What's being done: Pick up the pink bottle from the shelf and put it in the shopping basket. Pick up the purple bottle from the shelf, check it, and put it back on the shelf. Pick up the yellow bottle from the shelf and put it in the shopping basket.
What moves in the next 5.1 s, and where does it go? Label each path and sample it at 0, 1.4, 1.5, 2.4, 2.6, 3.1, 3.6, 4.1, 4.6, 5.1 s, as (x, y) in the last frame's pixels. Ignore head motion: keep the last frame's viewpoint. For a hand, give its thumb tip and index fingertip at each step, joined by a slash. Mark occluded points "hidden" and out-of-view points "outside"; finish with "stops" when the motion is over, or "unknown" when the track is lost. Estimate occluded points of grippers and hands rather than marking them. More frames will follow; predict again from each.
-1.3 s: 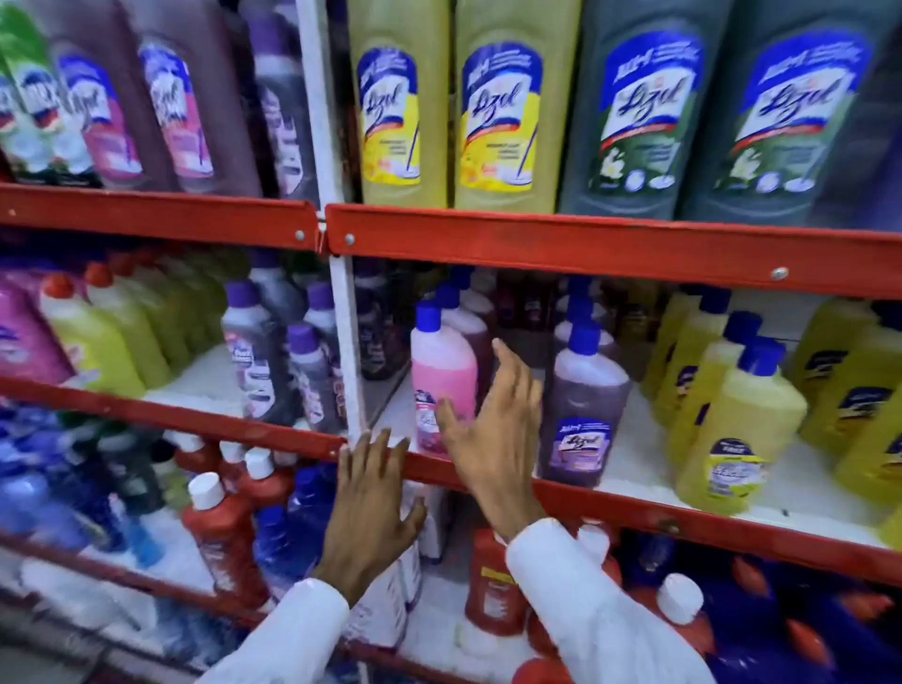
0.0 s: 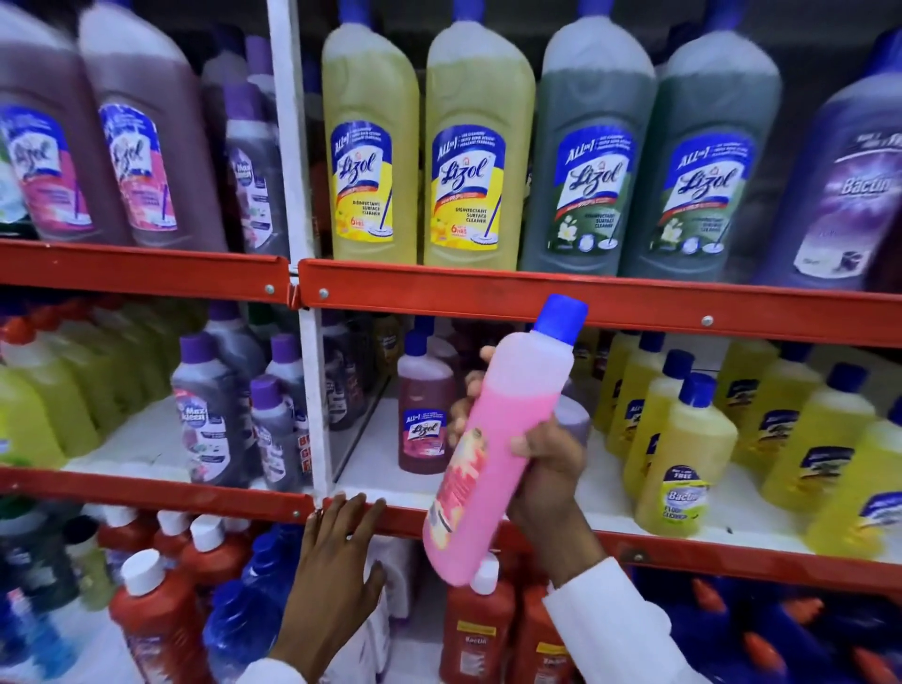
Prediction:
pink bottle with blue cap: (496, 444) outside outside outside stops
purple Lizol bottle: (571, 420) (571, 420) (571, 420) (571, 420) (600, 443) (704, 451) (755, 467) (593, 434) (555, 444) (543, 456)
left hand: (377, 570)/(379, 508) outside outside (501, 558)/(490, 495) (497, 555)/(488, 511) (498, 558)/(498, 506) (495, 552)/(494, 512) (496, 554)/(498, 510) (494, 554)/(499, 510) (517, 559)/(508, 508)
right hand: (491, 455)/(471, 386) outside outside (549, 491)/(587, 449) (504, 452)/(574, 428) (645, 466)/(587, 398) (678, 481)/(629, 404) (536, 420)/(614, 395) (511, 438)/(582, 411) (563, 454)/(623, 427)

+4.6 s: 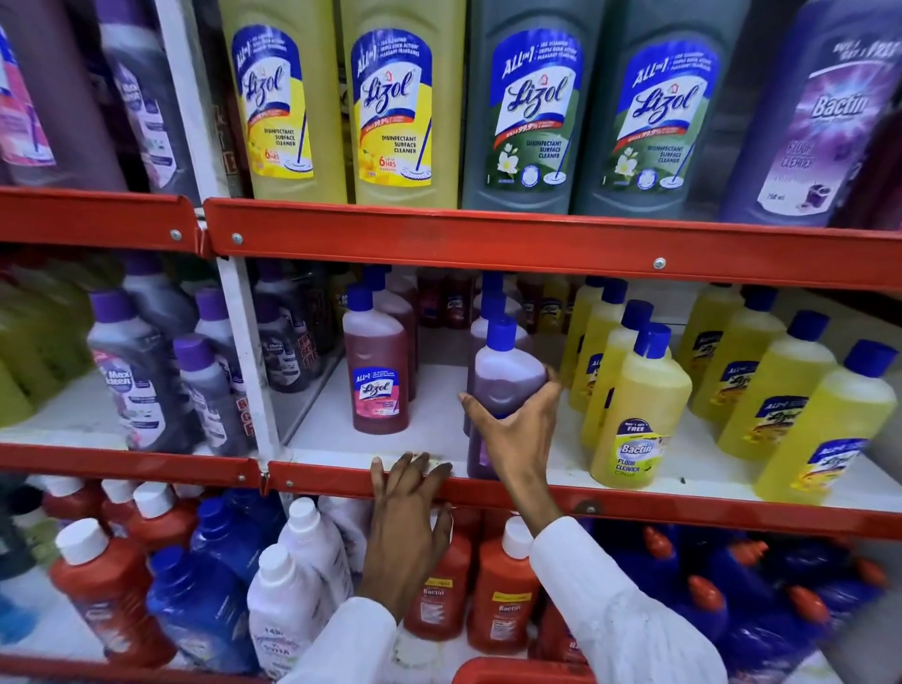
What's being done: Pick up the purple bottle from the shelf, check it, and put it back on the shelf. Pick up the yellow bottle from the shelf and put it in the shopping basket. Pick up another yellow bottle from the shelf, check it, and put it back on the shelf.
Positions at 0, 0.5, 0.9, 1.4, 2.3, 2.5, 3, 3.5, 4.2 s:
yellow Bactin bottle: (641, 413) (641, 413) (633, 405) (742, 399) (794, 470) (782, 549) outside outside outside
left hand: (444, 511)/(451, 468) (465, 515)/(458, 465) (585, 531)/(585, 481) (591, 532)/(590, 484) (630, 568)/(606, 498) (755, 666)/(717, 580) outside outside (741, 535)/(713, 472)
right hand: (460, 394)/(535, 366) (511, 409)/(575, 380) (603, 416)/(691, 395) (778, 402)/(712, 351) (734, 456)/(803, 416) (746, 548)/(784, 495) outside outside (807, 453)/outside

